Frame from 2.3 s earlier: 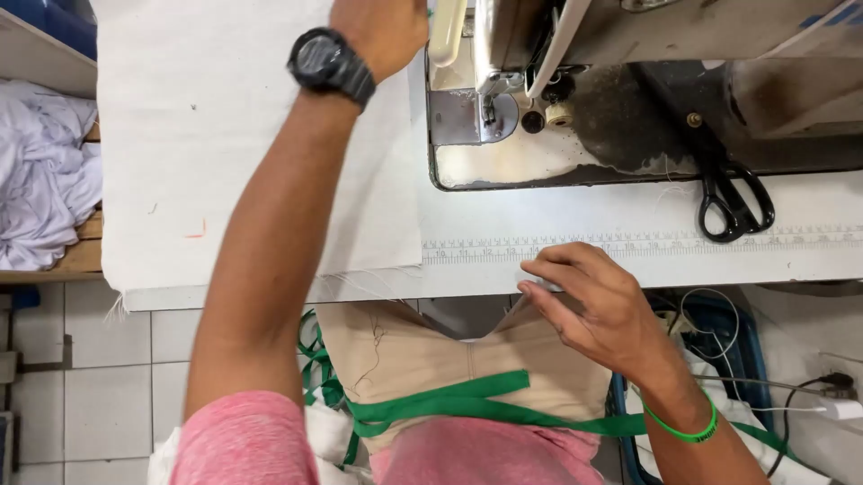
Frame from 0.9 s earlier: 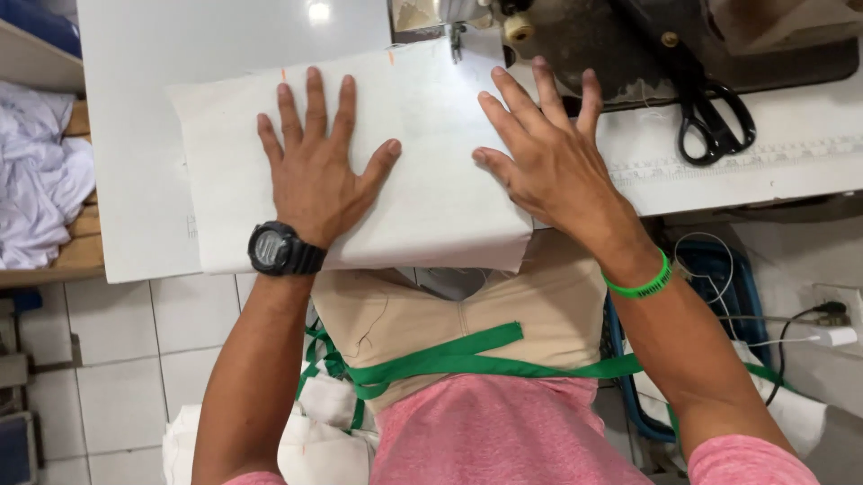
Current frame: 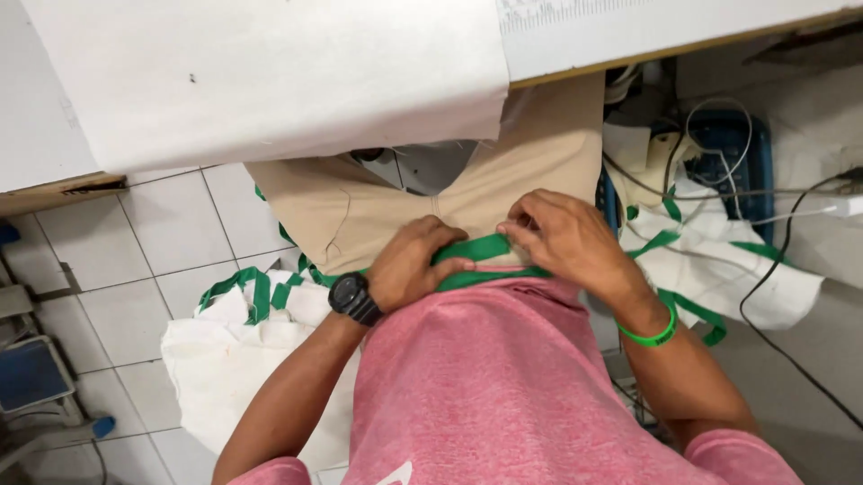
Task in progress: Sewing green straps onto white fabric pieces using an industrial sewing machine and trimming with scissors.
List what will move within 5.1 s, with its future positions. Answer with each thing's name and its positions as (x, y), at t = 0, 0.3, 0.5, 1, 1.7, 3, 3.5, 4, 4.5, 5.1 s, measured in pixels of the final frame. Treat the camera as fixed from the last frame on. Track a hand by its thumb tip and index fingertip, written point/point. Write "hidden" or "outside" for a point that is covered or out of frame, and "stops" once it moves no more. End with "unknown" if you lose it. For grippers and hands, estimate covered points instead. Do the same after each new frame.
long green strap: (479, 251) (454, 253) (432, 289) (421, 171) (341, 240) (331, 55) (316, 98) (340, 92) (335, 62) (335, 64)
left hand: (471, 263)/(468, 232) (445, 251)/(435, 253) (404, 222)/(399, 199) (127, 191)/(81, 163) (112, 35)/(109, 13) outside outside outside outside outside
right hand: (503, 234)/(510, 223) (492, 274)/(499, 265) (510, 271)/(499, 274) (478, 322)/(438, 189) (557, 297)/(547, 266) (443, 134)/(444, 133) (405, 195)/(412, 198) (357, 150)/(355, 85) (363, 147)/(357, 94) (366, 147)/(360, 96)

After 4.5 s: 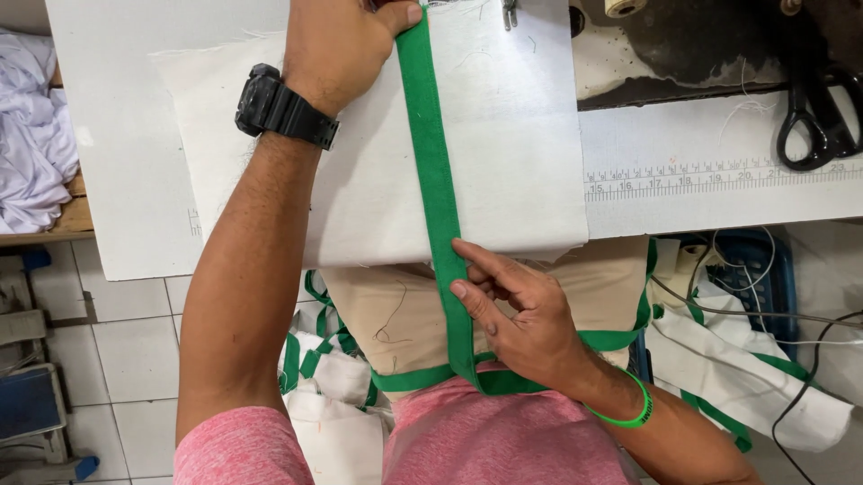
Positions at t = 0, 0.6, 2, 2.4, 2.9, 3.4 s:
white fabric piece: (378, 145) (378, 145) (445, 184) (450, 179) (447, 178) (454, 177)
long green strap: (442, 216) (444, 219) (518, 208) (521, 197) stops
left hand: (415, 10)/(392, 9) (421, 12)/(378, 3) (526, 94)/(511, 34) stops
right hand: (458, 291)/(458, 244) (460, 289)/(459, 243) (544, 172)/(554, 88) stops

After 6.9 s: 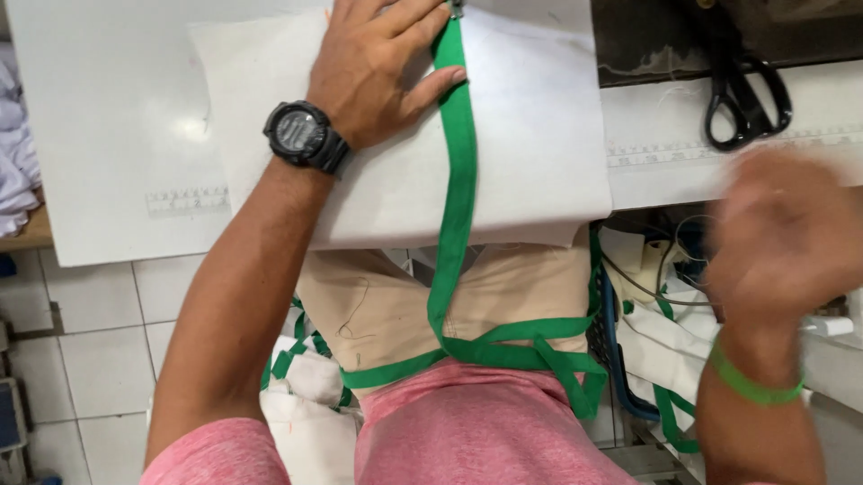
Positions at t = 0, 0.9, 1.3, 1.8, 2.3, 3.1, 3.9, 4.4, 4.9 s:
white fabric piece: (405, 155) (388, 148) (398, 190) (402, 178) (404, 211) (412, 220) (406, 186) (405, 156) (401, 97)
long green strap: (458, 209) (455, 268) (461, 291) (463, 287) (480, 300) (470, 305) (465, 263) (465, 248) (465, 234)
left hand: (466, 74)/(450, 8) (423, 250)/(446, 207) (449, 254)/(458, 243) (458, 256)/(463, 247) (470, 296)/(480, 286) (460, 318)/(473, 299) (459, 302)/(471, 275) (451, 225)/(466, 208) (461, 222)/(452, 155)
right hand: (800, 306)/(652, 259) (454, 370)/(438, 370) (461, 362)/(437, 369) (463, 285)/(466, 279) (502, 334)/(492, 308) (491, 349)/(480, 336) (469, 324)/(484, 329) (468, 321)/(477, 313) (513, 330)/(518, 318)

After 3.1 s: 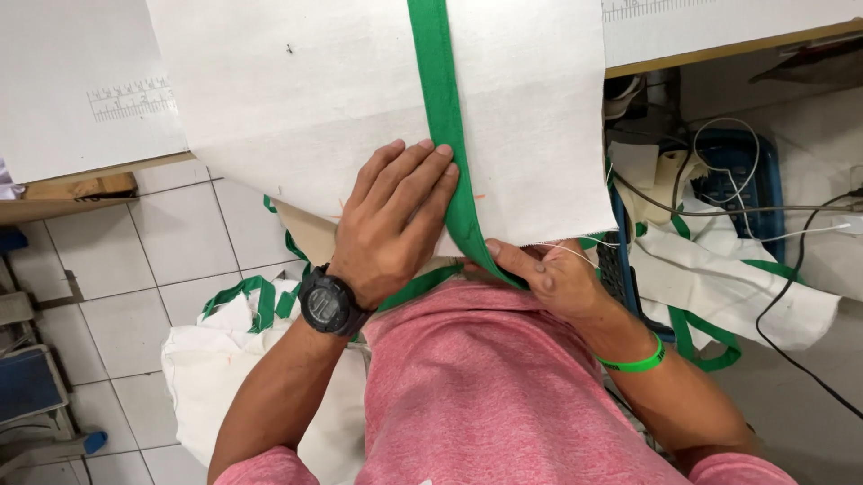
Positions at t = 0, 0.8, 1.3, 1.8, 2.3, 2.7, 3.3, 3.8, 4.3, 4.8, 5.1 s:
white fabric piece: (384, 94) (378, 62) (374, 24) outside outside outside outside outside outside (371, 7) (364, 7)
long green strap: (457, 189) (452, 149) (450, 131) (444, 99) (428, 19) outside outside outside outside (462, 78) (461, 137)
left hand: (441, 189)/(455, 169) (442, 179)/(455, 148) (426, 87)/(441, 61) (440, 89)/outside (439, 70)/outside (444, 64)/outside (443, 43)/outside outside outside outside (479, 321)/(474, 288)
right hand: (485, 243)/(475, 236) (462, 224)/(481, 236) (461, 222)/(473, 219) (502, 198)/(509, 187) (440, 152)/(445, 44) (444, 150)/(444, 36) (443, 124)/(441, 13) (431, 69)/outside (424, 24)/outside (542, 235)/(557, 205) (514, 293)/(508, 289)

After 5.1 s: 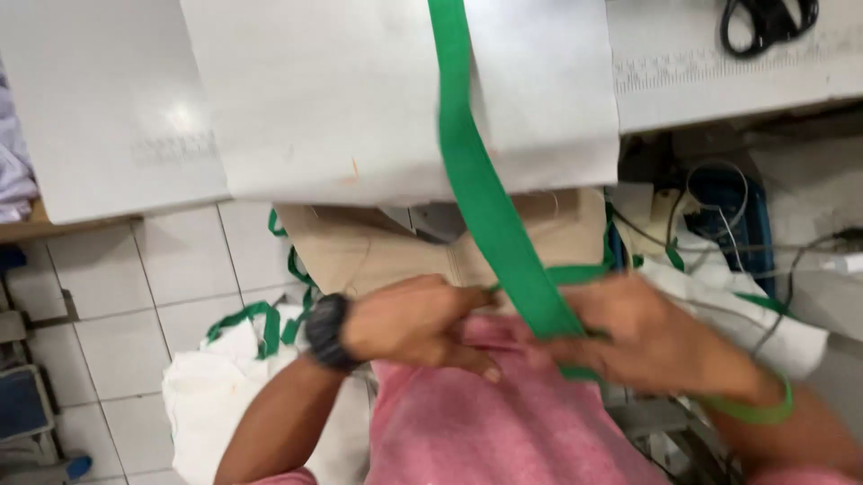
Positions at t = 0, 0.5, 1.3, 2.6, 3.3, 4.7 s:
white fabric piece: (405, 94) (405, 94) (405, 94) (415, 47) (392, 19) outside
long green strap: (483, 202) (390, 210) (467, 173) (472, 173) (458, 90) (443, 9)
left hand: (498, 373)/(491, 339) (414, 262)/(403, 249) (431, 162)/(438, 131) (472, 128)/(460, 83) (461, 118)/(449, 92) (445, 67)/outside
right hand: (534, 352)/(526, 345) (427, 330)/(415, 319) (485, 257)/(467, 276) (482, 245)/(463, 269) (469, 176)/(477, 141) (459, 139)/(467, 109)

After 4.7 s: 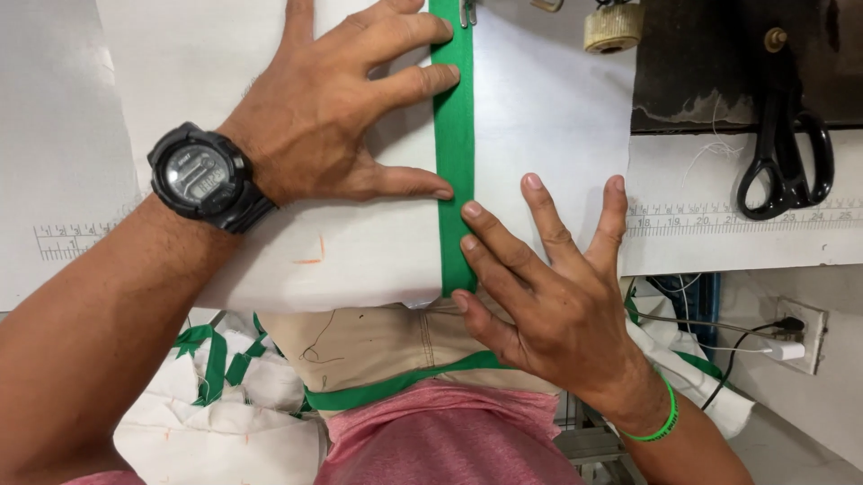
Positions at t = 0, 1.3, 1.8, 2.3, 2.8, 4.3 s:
white fabric piece: (405, 141) (405, 151) (405, 151) (420, 141) (395, 101) (283, 95)
long green strap: (454, 148) (454, 188) (445, 276) (454, 210) (456, 191) (457, 183)
left hand: (446, 190)/(451, 75) (392, 111)/(404, 73) (415, 185)/(461, 142) (446, 176)/(459, 168) (447, 176)/(458, 160) (441, 164)/(440, 160)
right hand: (455, 293)/(467, 248) (490, 386)/(497, 360) (445, 415)/(438, 404) (509, 248)/(517, 231) (494, 204)/(501, 188) (476, 205)/(491, 186)

